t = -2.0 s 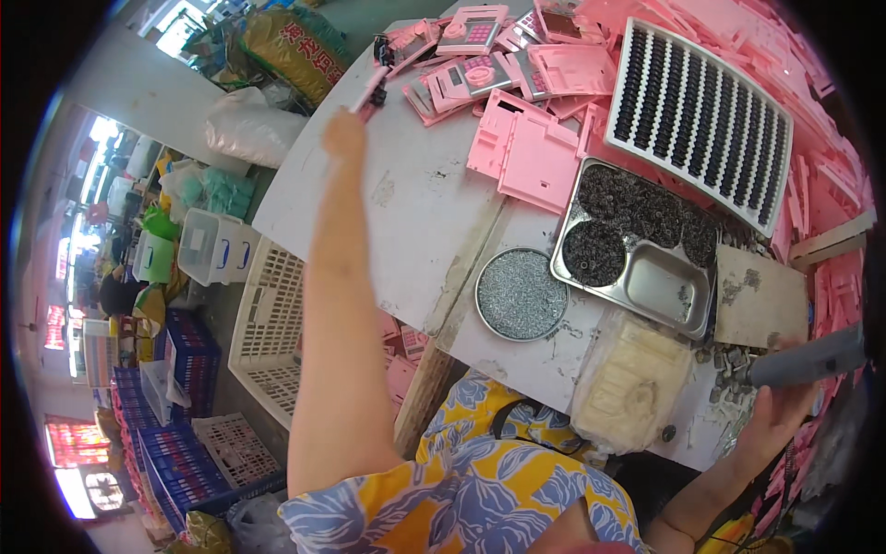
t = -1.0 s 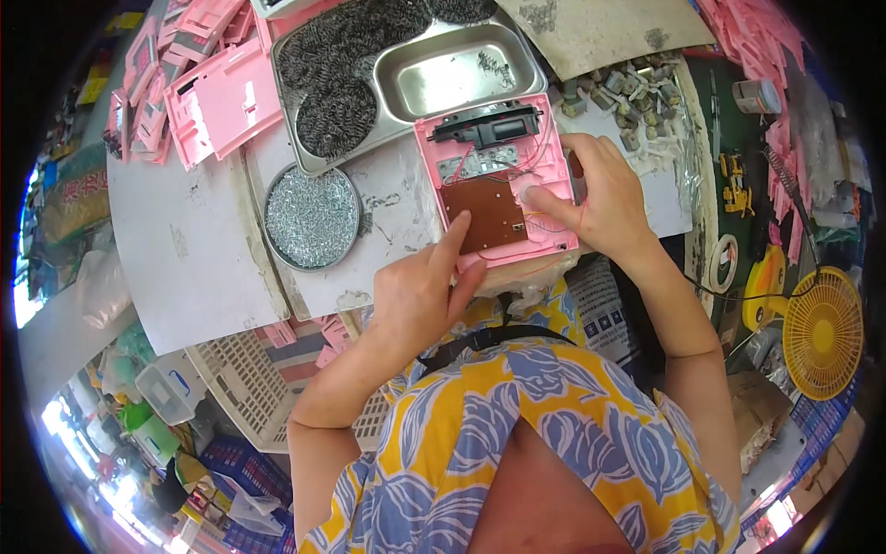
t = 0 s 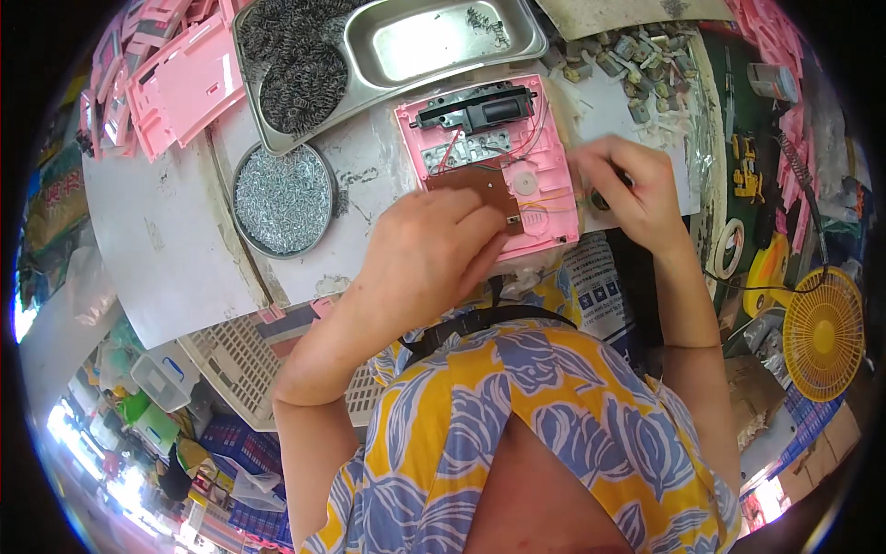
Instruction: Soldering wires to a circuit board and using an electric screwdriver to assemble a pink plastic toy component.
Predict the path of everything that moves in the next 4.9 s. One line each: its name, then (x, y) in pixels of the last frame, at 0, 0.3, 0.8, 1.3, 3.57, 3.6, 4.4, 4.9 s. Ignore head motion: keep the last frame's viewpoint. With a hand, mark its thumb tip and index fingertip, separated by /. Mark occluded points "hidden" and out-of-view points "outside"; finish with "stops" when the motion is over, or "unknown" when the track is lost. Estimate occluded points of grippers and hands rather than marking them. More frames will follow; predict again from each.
small round black speaker: hidden hidden hidden hidden hidden hidden (551, 215) (532, 220)
left hand: (493, 251)/(494, 233) (531, 241)/(541, 211) (535, 281)/(562, 260) (532, 285)/(558, 265) (470, 281)/(468, 267) (470, 281)/(468, 267) (462, 278)/(458, 262) (457, 278)/(456, 261)
right hand: (578, 174)/(572, 162) (611, 322)/(599, 300) (551, 216)/(555, 203) (536, 165)/(543, 158) outside outside (574, 206)/(573, 184) (542, 236)/(550, 222)

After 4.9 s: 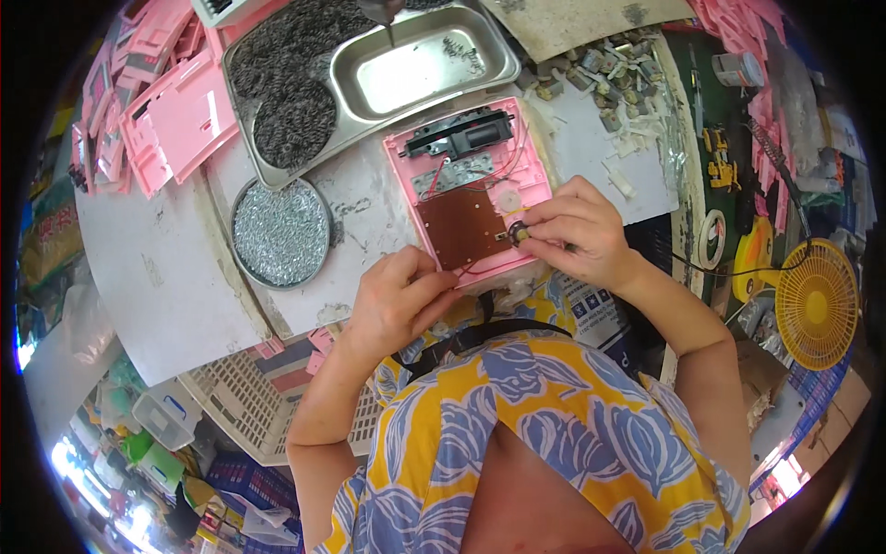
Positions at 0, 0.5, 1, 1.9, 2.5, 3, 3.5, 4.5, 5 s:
white plastic latch: hidden hidden (646, 158) (607, 166) (506, 243) (551, 190) (531, 196) stops
grey plastic latch with pin: hidden hidden hidden hidden hidden hidden hidden (565, 144) (618, 190)
left hand: (453, 296)/(451, 280) (449, 298)/(446, 283) (437, 268)/(439, 253) (385, 109)/(384, 86) (484, 248)/(495, 247) (505, 253)/(514, 219) (497, 275)/(500, 230) (540, 187)/(530, 140) (566, 99)/(554, 91)
right hand: (530, 249)/(536, 235) (649, 123)/(649, 110) (643, 160)/(637, 138) (599, 180)/(599, 156) (545, 258)/(524, 237) (573, 200)/(570, 176) (551, 203)/(544, 186) (580, 151)/(571, 134) (610, 224)/(599, 162)

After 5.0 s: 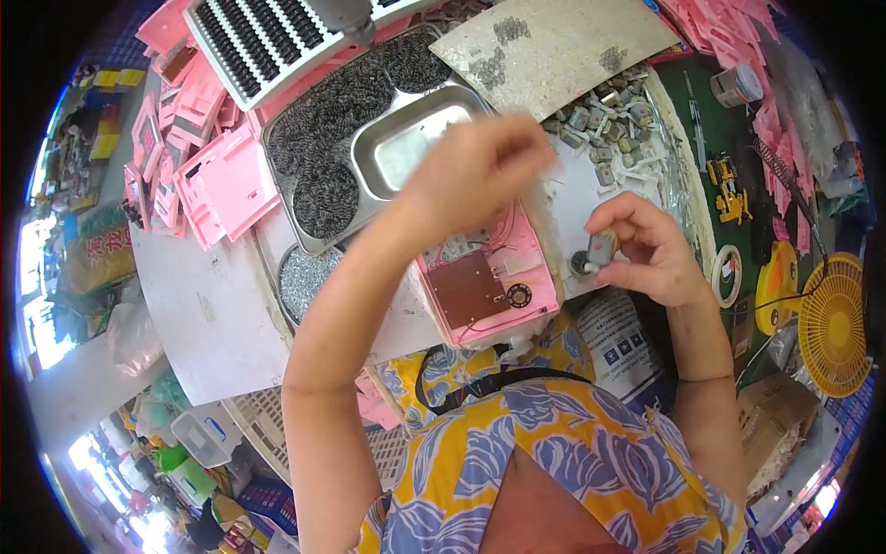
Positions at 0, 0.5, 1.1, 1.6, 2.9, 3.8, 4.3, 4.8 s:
grey plastic latch with pin: (601, 248) (638, 239) (592, 257) (590, 268) (543, 314) (519, 232) (513, 227) hidden
left hand: (544, 169)/(535, 160) (473, 55)/(469, 52) (475, 177)/(479, 163) (511, 312)/(511, 289) (514, 325)/(499, 304) (441, 260)/(436, 252) (463, 245)/(454, 241) (461, 263)/(453, 253)
right hand: (595, 280)/(581, 224) (630, 268)/(626, 212) (600, 275)/(588, 245) (581, 296)/(573, 251) (543, 321)/(536, 302) (535, 240)/(526, 217) (527, 235)/(520, 215) (499, 250)/(496, 240)

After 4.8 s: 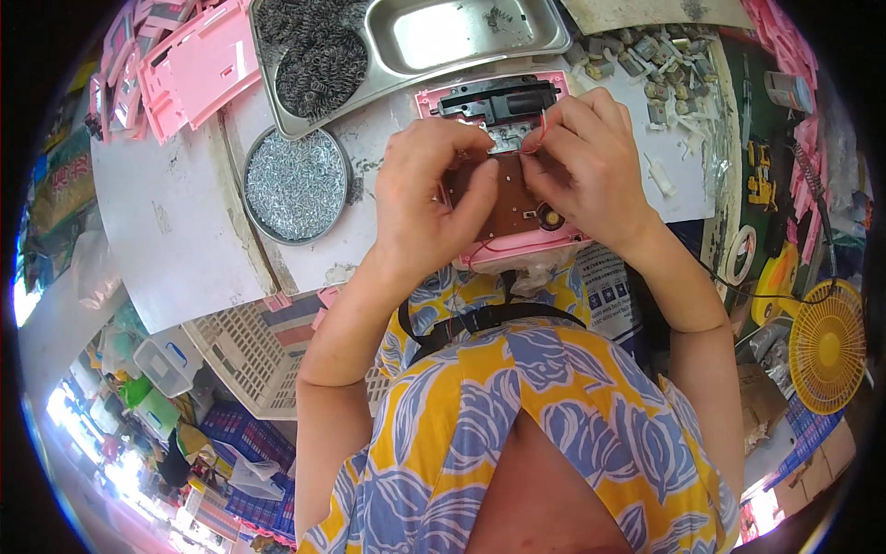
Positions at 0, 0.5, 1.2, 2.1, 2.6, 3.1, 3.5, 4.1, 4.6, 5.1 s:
black soldering iron: (826, 224) (826, 224) (826, 224) (826, 224) (826, 224) (826, 224) (826, 224) (830, 290) (681, 225) (667, 213)
left hand: (489, 165)/(484, 149) (497, 155)/(505, 141) (496, 160)/(494, 152) (504, 150)/(499, 143) (474, 138)/(463, 136) (556, 165)/(566, 151) (531, 180)/(542, 171) (541, 169)/(536, 161) (548, 155)/(543, 150) (545, 151)/(544, 146)
right hand: (532, 159)/(533, 146) (531, 157)/(530, 142) (546, 154)/(534, 138) (531, 143)/(540, 126) (534, 157)/(544, 150) (581, 162)/(588, 149) (728, 181)/(735, 168) (829, 282)/(827, 276) (645, 233)/(669, 223) (631, 223)/(654, 213)

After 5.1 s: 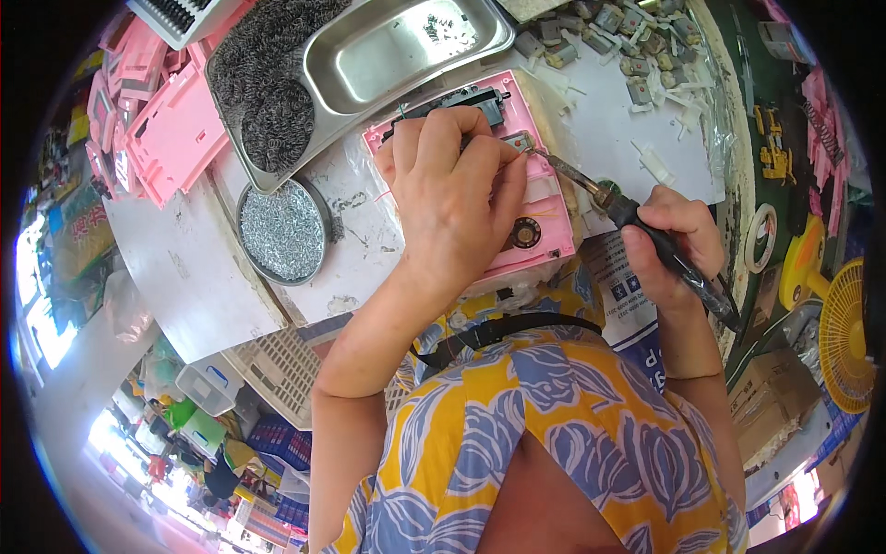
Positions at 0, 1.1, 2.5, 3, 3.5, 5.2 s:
black soldering iron: (640, 226) (654, 220) (649, 213) (629, 212) (615, 216) (651, 210)
right hand: (617, 229)/(641, 215) (639, 223)/(669, 211) (624, 214)/(656, 199) (607, 217)/(633, 199) (599, 218)/(622, 206) (630, 203)/(663, 189)

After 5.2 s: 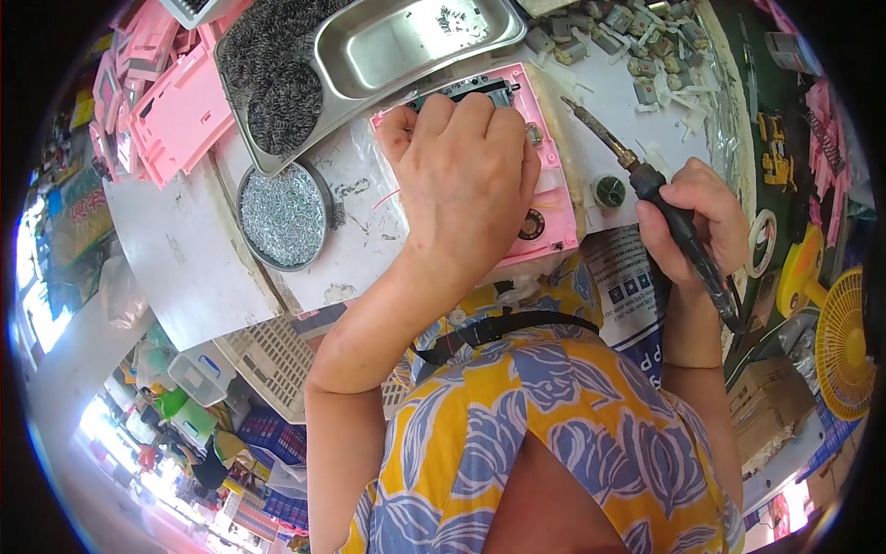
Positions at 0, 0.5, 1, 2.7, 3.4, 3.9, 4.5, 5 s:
black soldering iron: (658, 198) (661, 195) (669, 191) (625, 128) (601, 176) (594, 178) (605, 163) (591, 162)
left hand: (515, 141)/(508, 143) (519, 140)/(510, 143) (415, 194)/(394, 185) (474, 150)/(458, 152) (470, 148)/(455, 152) (469, 148)/(451, 153) (470, 145)/(452, 151) (466, 138)/(449, 139)
right hand: (634, 198)/(668, 184) (633, 197)/(679, 181) (644, 193)/(684, 179) (612, 150)/(624, 105) (600, 193)/(602, 166) (589, 194)/(591, 171) (605, 183)/(606, 158) (588, 179)/(587, 155)

